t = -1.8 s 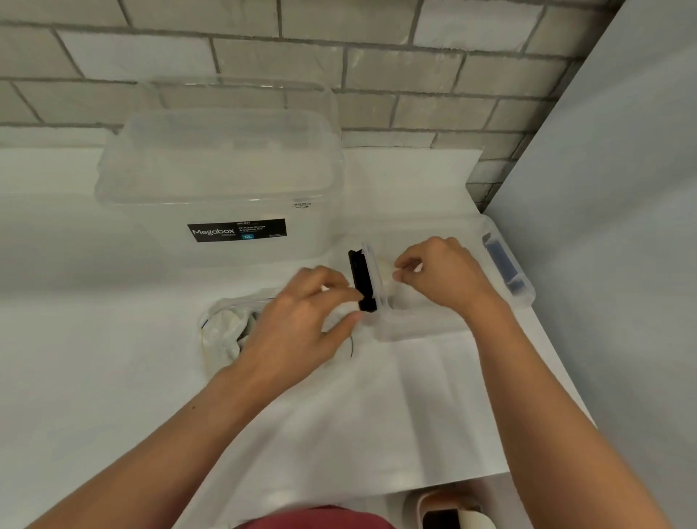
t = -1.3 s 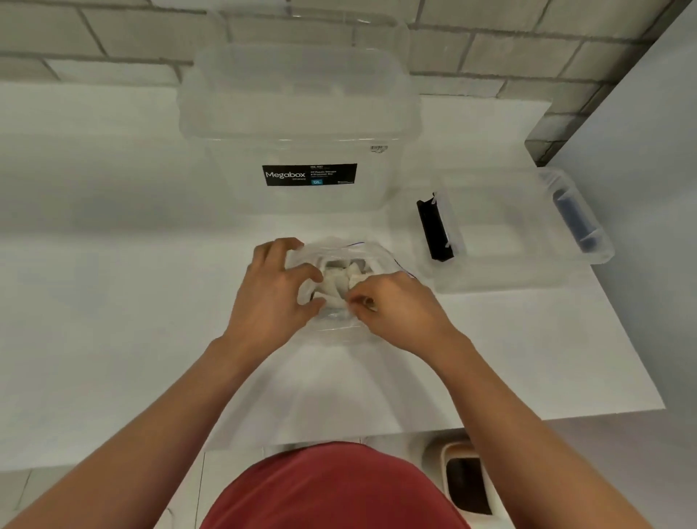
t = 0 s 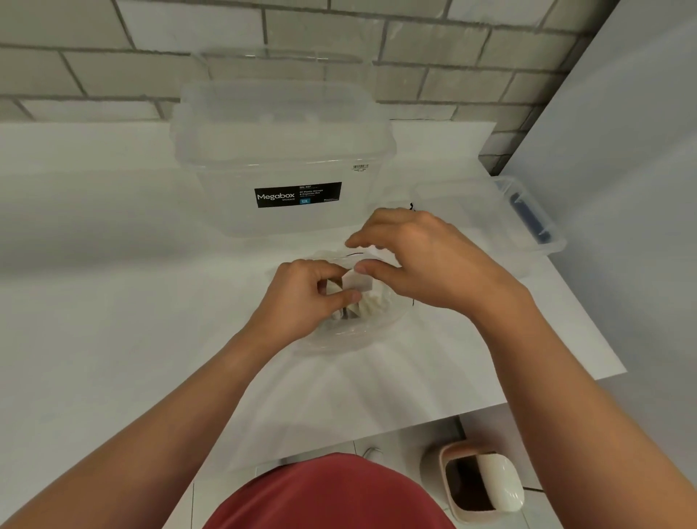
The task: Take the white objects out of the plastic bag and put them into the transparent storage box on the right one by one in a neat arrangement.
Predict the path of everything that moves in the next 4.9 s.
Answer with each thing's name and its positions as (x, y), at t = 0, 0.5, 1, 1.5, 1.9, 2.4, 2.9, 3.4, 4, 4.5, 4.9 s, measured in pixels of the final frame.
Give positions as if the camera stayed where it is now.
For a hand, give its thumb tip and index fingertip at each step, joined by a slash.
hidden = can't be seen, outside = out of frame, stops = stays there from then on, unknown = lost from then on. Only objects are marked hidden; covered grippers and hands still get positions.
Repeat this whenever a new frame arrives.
clear plastic zip bag: (348, 316) (348, 316) (348, 316) (348, 316) (348, 316) (332, 296) (325, 294) (358, 294) stops
small white sachet: (356, 280) (432, 251) (451, 247) (435, 250) hidden hidden hidden hidden hidden hidden hidden
small white sachet: hidden hidden hidden hidden hidden (326, 301) (328, 292) (358, 275) (413, 248) (456, 246) (436, 255)
left hand: (360, 293)/(355, 290) (436, 261)/(439, 255) (464, 262)/(457, 249) (463, 260)/(456, 243) (367, 266)/(363, 245) (300, 315)/(309, 282) (316, 306)/(314, 272) (360, 288)/(356, 273) (409, 267)/(409, 259) (466, 262)/(460, 243) (459, 260)/(456, 249)
right hand: (358, 258)/(346, 244) (440, 242)/(435, 244) (465, 237)/(455, 239) (434, 251)/(435, 246) (439, 225)/(433, 222) (353, 302)/(347, 310) (348, 290)/(336, 289) (364, 259)/(341, 260) (429, 227)/(420, 227) (464, 231)/(457, 233) (441, 258)/(436, 257)

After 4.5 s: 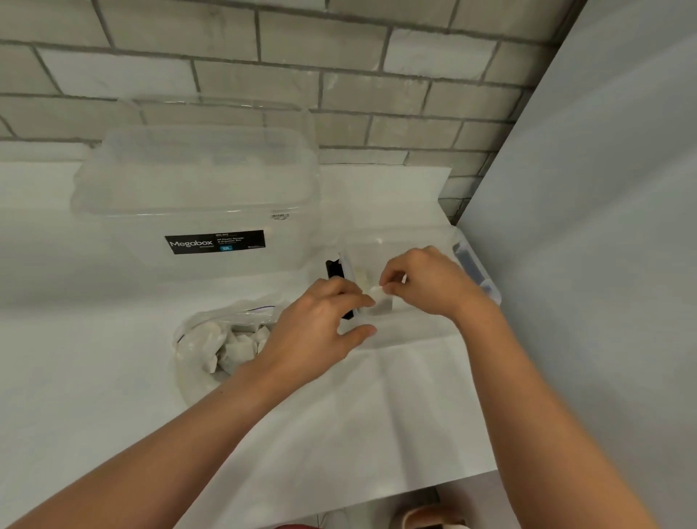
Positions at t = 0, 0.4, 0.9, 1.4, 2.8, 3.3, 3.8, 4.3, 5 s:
clear plastic zip bag: (223, 351) (223, 351) (223, 351) (224, 357) (221, 357) (215, 360) (254, 351) stops
small white sachet: hidden hidden hidden hidden hidden (243, 336) (274, 324) (383, 293) (367, 305)
small white sachet: hidden hidden hidden hidden hidden hidden (234, 328) (280, 288) (325, 287)
left hand: (375, 325)/(373, 302) (373, 321)/(373, 307) (258, 317)/(251, 304) (193, 374)/(213, 332) (221, 372)/(204, 364) (192, 359)/(192, 359) (215, 329)/(213, 326) (254, 284)/(255, 283) (312, 271)/(320, 271)
right hand: (389, 286)/(381, 287) (374, 311)/(368, 310) (351, 280)/(347, 271) (269, 359)/(271, 365) (241, 374)/(254, 360) (263, 330)/(259, 328) (301, 307)/(293, 308) (395, 276)/(387, 279) (372, 298)/(367, 294)

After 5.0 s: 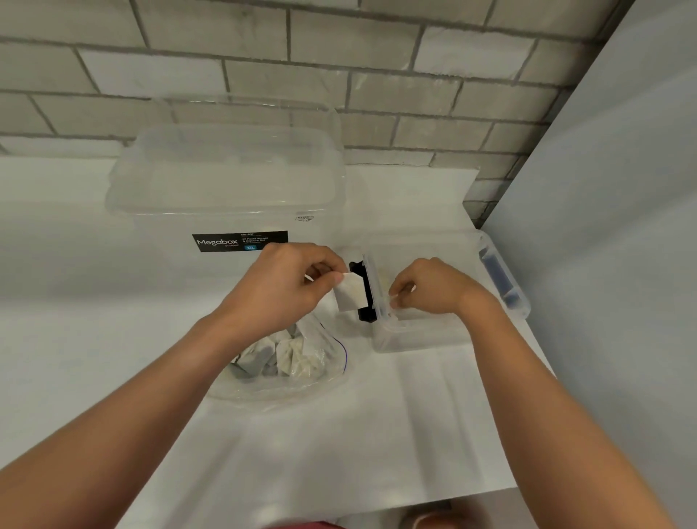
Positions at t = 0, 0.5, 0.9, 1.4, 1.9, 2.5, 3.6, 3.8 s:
clear plastic zip bag: (283, 360) (283, 360) (283, 360) (283, 360) (283, 360) (283, 360) (249, 355) (245, 354)
small white sachet: (350, 291) (400, 276) (417, 259) (402, 276) (399, 277) (402, 282) (381, 283) (381, 283)
left hand: (337, 275)/(346, 275) (406, 261)/(410, 261) (416, 272)/(401, 256) (402, 324)/(387, 299) (402, 324)/(387, 297) (402, 323)/(387, 296) (222, 377)/(234, 335) (216, 372)/(236, 322)
right hand: (394, 303)/(389, 299) (415, 265)/(412, 265) (434, 246)/(427, 248) (418, 264)/(407, 271) (406, 261)/(410, 261) (410, 268)/(411, 266) (275, 355)/(275, 362) (265, 344)/(267, 335)

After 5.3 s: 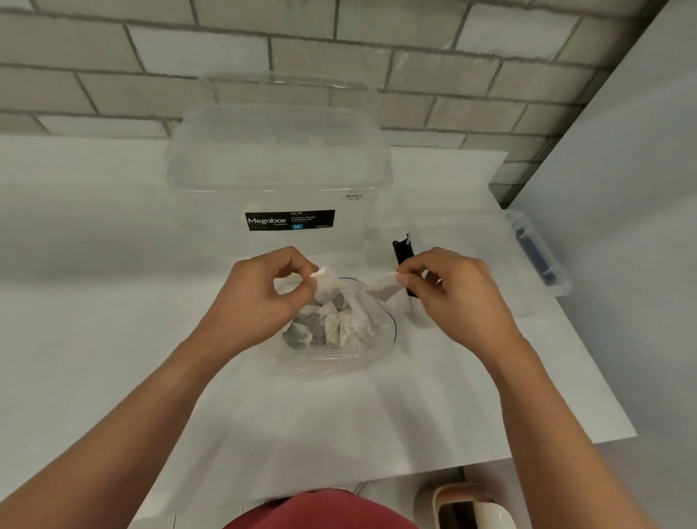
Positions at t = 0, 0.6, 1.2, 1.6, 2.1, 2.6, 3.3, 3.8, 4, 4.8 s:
clear plastic zip bag: (332, 329) (332, 329) (332, 329) (332, 329) (332, 329) (332, 329) (332, 329) (310, 325) (304, 327) (303, 320)
small white sachet: (382, 284) (450, 272) (439, 262) (449, 260) hidden hidden hidden hidden hidden hidden
small white sachet: (326, 284) (384, 251) (401, 263) (417, 263) (461, 260) (454, 282) (445, 270) hidden hidden hidden
left hand: (312, 282)/(312, 283) (366, 248)/(366, 249) (387, 255)/(392, 254) (405, 255)/(408, 253) (459, 247)/(460, 247) (455, 296)/(444, 275) (427, 294)/(417, 277) (285, 340)/(286, 315) (267, 339)/(283, 296) (286, 329)/(297, 305)
right hand: (405, 276)/(398, 276) (459, 257)/(448, 260) (451, 249)/(442, 252) (464, 223)/(462, 218) (468, 252)/(461, 252) (462, 274)/(458, 273) (454, 241)/(454, 239) (322, 336)/(313, 338) (331, 333)/(323, 336) (328, 315)/(321, 317)

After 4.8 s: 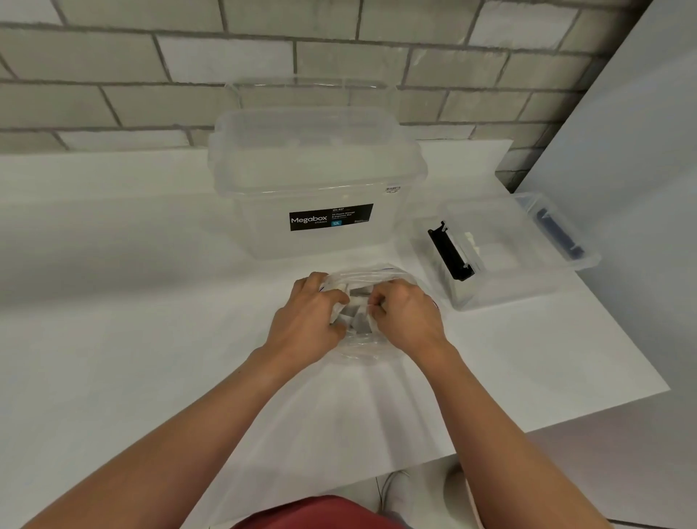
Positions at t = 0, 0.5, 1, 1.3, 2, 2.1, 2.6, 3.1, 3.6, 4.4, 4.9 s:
clear plastic zip bag: (359, 311) (405, 316) stops
small white sachet: hidden (395, 301) (393, 292) (402, 283) (509, 245) (497, 259) (473, 261) hidden hidden hidden hidden
small white sachet: hidden hidden (377, 286) (376, 283) (444, 256) (453, 256) (456, 252) (493, 247) (509, 242) (478, 269) (497, 264)
left hand: (342, 322)/(348, 298) (386, 301)/(380, 258) (378, 291)/(380, 293) (385, 297)/(382, 289) (450, 273)/(456, 267) (462, 274)/(469, 267) (470, 270)/(463, 265) (491, 263)/(498, 254) (506, 258)/(506, 244) (509, 277)/(491, 259) (370, 281)/(361, 273)
right hand: (379, 305)/(372, 307) (399, 279)/(398, 281) (398, 283)/(390, 260) (410, 272)/(400, 261) (519, 238)/(516, 239) (510, 255)/(504, 255) (480, 260)/(479, 255) (508, 239)/(494, 226) (521, 228)/(516, 228) (485, 265)/(485, 264) (497, 229)/(497, 225)

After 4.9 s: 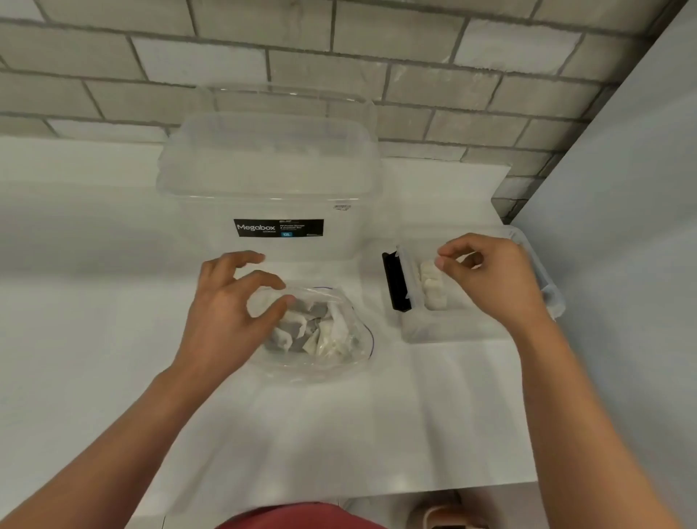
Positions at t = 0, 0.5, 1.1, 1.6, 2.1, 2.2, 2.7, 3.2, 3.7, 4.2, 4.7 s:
clear plastic zip bag: (313, 330) (282, 334) (306, 334) stops
small white sachet: hidden hidden (305, 321) (317, 331) (334, 312) (362, 288) (444, 292) (438, 295) (445, 300) hidden hidden
small white sachet: hidden hidden hidden hidden (296, 298) (301, 293) (354, 276) (385, 273) (401, 285) (443, 290) (460, 301)
left hand: (289, 299)/(282, 289) (250, 349)/(276, 313) (272, 331)/(291, 336) (280, 327)/(287, 336) (285, 285)/(284, 288) (289, 279)/(290, 282) (343, 259)/(345, 261) (370, 261)/(375, 265) (390, 270)/(394, 273) (443, 274)/(445, 274) (439, 314)/(435, 310)
right hand: (441, 261)/(441, 257) (310, 330)/(314, 342) (323, 329)/(319, 324) (346, 329)/(336, 324) (361, 306)/(354, 306) (394, 287)/(387, 284) (464, 282)/(456, 285) (447, 294)/(443, 297) (453, 275)/(449, 270) (455, 276)/(445, 277) (469, 290)/(462, 292)

